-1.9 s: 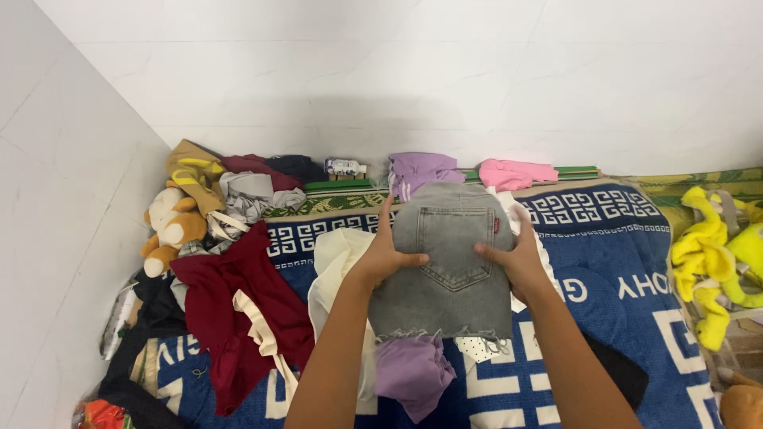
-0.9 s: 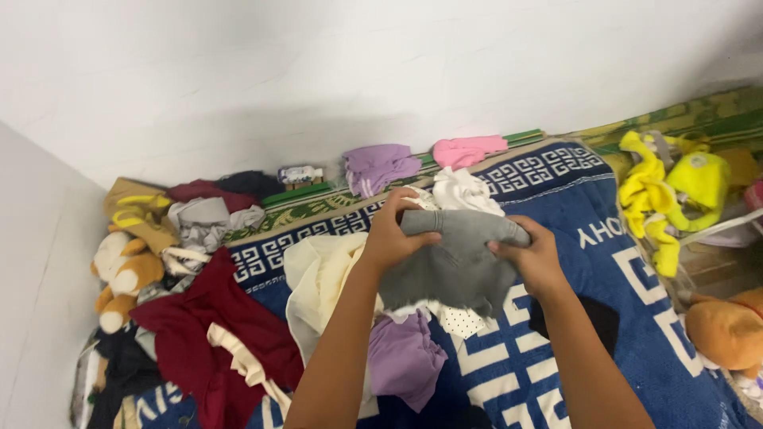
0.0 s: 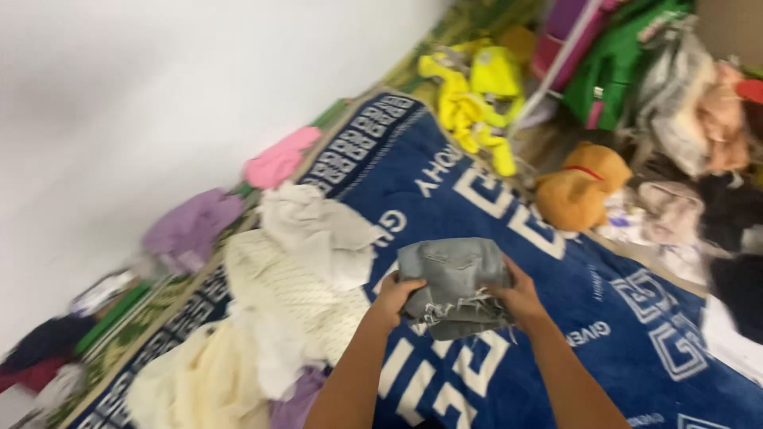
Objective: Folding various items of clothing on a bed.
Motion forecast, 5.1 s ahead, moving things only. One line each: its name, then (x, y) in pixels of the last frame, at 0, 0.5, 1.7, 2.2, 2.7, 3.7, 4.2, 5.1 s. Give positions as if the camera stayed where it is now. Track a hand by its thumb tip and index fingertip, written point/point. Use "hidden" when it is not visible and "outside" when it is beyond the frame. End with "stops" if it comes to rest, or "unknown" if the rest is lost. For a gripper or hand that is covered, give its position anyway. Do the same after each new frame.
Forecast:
grey denim shorts: (453, 284) (479, 239) (458, 254) (456, 245) (407, 300) stops
cream blouse with black ribbon: (197, 381) (197, 381) (197, 381) (197, 381) (197, 381) (130, 424) (173, 421) (127, 420)
left hand: (425, 279)/(417, 272) (454, 281)/(446, 260) (443, 280)/(450, 265) (437, 297)/(446, 280) (265, 358)/(255, 341) outside outside outside
right hand: (483, 289)/(496, 255) (500, 266)/(501, 253) (486, 293)/(485, 284) (455, 282)/(456, 256) (298, 343)/(294, 310) (78, 414)/(56, 406) (160, 423)/(152, 393) (159, 364)/(165, 354)

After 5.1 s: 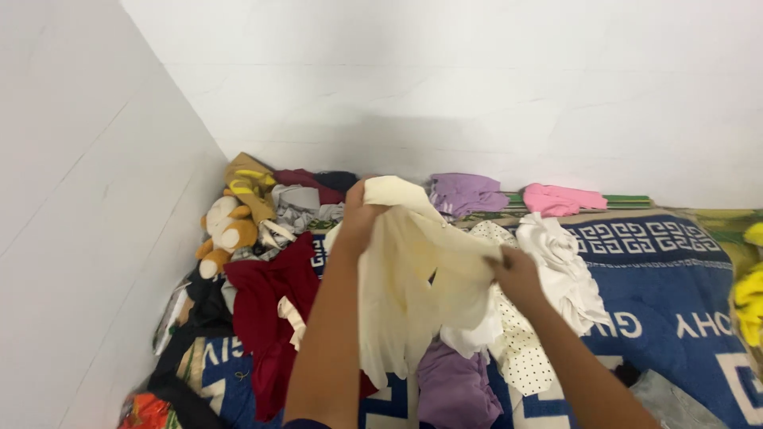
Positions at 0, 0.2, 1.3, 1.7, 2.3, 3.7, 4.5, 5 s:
cream blouse with black ribbon: (411, 274) (432, 289) (467, 274) (468, 294) (468, 297) (459, 247) (448, 266) (452, 282)
left hand: (391, 202)/(388, 183) (414, 248)/(415, 207) (372, 186)/(366, 189) (447, 224)/(440, 241) (469, 253)/(462, 234) (395, 168)/(390, 169) (409, 206)/(417, 201) (446, 220)/(457, 213)
right hand: (481, 264)/(483, 262) (523, 214)/(514, 205) (588, 203)/(596, 210) (495, 232)/(493, 243) (500, 226)/(476, 224) (535, 175)/(523, 174) (487, 212)/(478, 207) (476, 239)/(476, 203)

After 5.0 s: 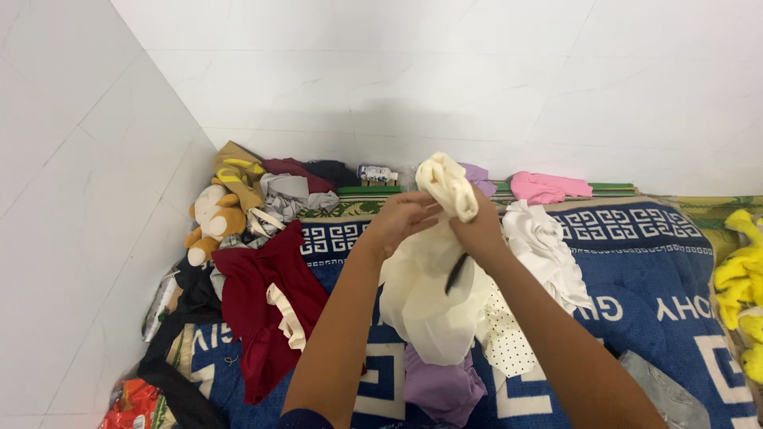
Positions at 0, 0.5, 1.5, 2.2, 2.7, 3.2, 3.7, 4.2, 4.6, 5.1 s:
cream blouse with black ribbon: (434, 262) (450, 233) (441, 223) (432, 251) (438, 217) (444, 207) (442, 208) (443, 234) (440, 239) (424, 246)
left hand: (425, 200)/(438, 194) (446, 248)/(453, 208) (428, 180)/(436, 175) (414, 243)/(428, 199) (415, 207)/(418, 189) (372, 177)/(401, 168) (420, 221)/(405, 174) (417, 229)/(415, 193) (411, 225)/(413, 202) (418, 231)/(421, 193)
right hand: (454, 219)/(454, 183) (474, 189)/(463, 160) (478, 292)/(455, 262) (453, 216)/(443, 191) (475, 186)/(446, 165) (446, 238)/(425, 226) (453, 261)/(425, 251) (480, 230)/(468, 221) (502, 223)/(502, 205) (448, 275)/(436, 229)

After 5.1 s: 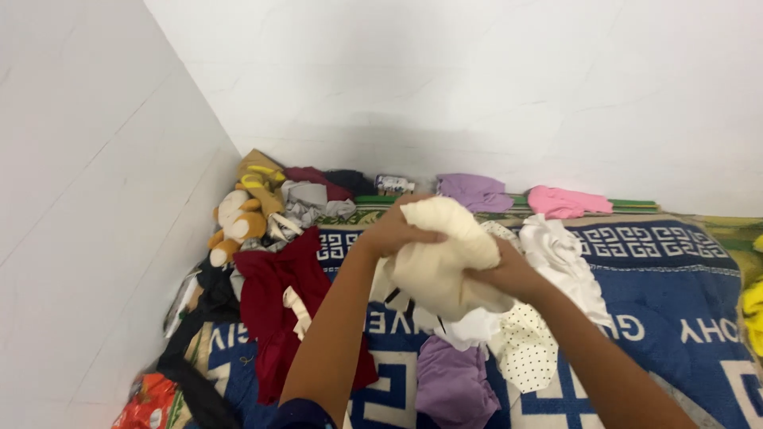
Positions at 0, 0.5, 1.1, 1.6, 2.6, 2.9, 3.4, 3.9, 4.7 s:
cream blouse with black ribbon: (444, 256) (475, 254) (493, 212) (515, 240) outside outside outside outside (579, 420)
left hand: (438, 240)/(441, 204) (395, 216)/(413, 224) (426, 219)/(478, 222) (430, 231)/(472, 236) (661, 354)/(681, 386) outside outside outside (443, 337)/(431, 310)
right hand: (467, 286)/(455, 239) (517, 244)/(506, 214) (533, 234)/(539, 187) (504, 329)/(498, 288) outside outside outside outside (460, 342)/(457, 307)

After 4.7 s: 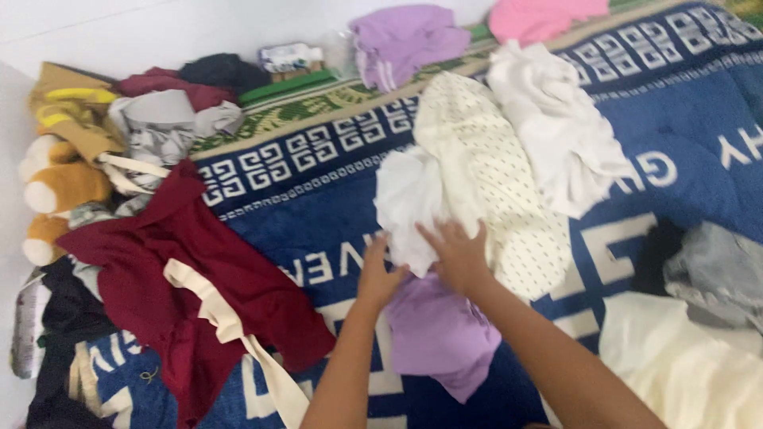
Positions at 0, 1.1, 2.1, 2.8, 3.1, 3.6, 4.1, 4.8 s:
purple T-shirt with white trim: (441, 334) (368, 298) (316, 240) (236, 182) (235, 198) (320, 174) (338, 172) (394, 291)
left hand: (408, 268)/(383, 235) (342, 358)/(305, 280) (182, 189)/(192, 166) (145, 160)/(174, 148) (146, 88)/(182, 101) (190, 120)/(176, 34) (102, 149)/(111, 147) (175, 246)/(197, 214)
right hand: (432, 269)/(416, 221) (338, 286)/(348, 271) (279, 166)/(302, 196) (605, 21)/(605, 16) (254, 182)/(248, 130) (173, 11)/outside (449, 160)/(439, 137) (487, 215)/(506, 182)

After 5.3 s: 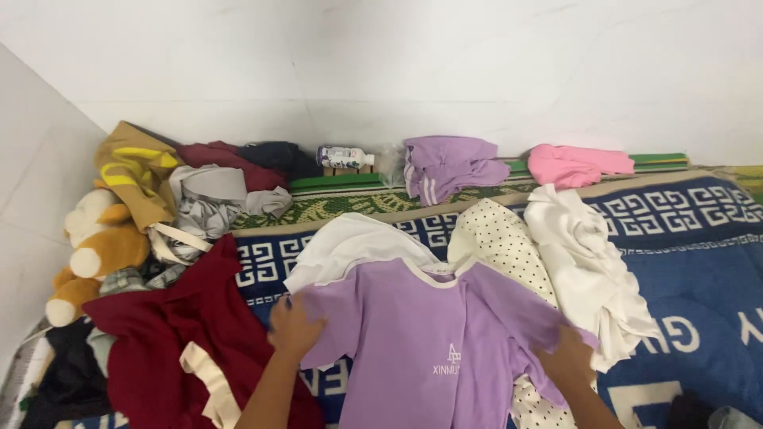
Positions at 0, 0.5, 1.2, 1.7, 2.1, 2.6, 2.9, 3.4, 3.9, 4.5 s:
purple T-shirt with white trim: (434, 346) (433, 355) (422, 361) (422, 339) (428, 339) (421, 366) (415, 399) (418, 402) (412, 362) (408, 345)
left hand: (327, 322)/(303, 291) (289, 302)/(285, 303) (359, 309)/(355, 296) (386, 297)/(376, 247) (381, 294)/(371, 262) (356, 330)/(364, 315) (344, 411)/(349, 398) (373, 357)/(376, 338) (338, 301)/(333, 299) (326, 319)/(327, 314)
right hand: (531, 348)/(560, 325) (577, 329)/(590, 343) (482, 324)/(488, 308) (467, 291)/(482, 257) (474, 292)/(477, 279) (505, 330)/(509, 320) outside/(480, 425) (464, 366)/(467, 351) (489, 299)/(494, 294) (507, 300)/(508, 299)

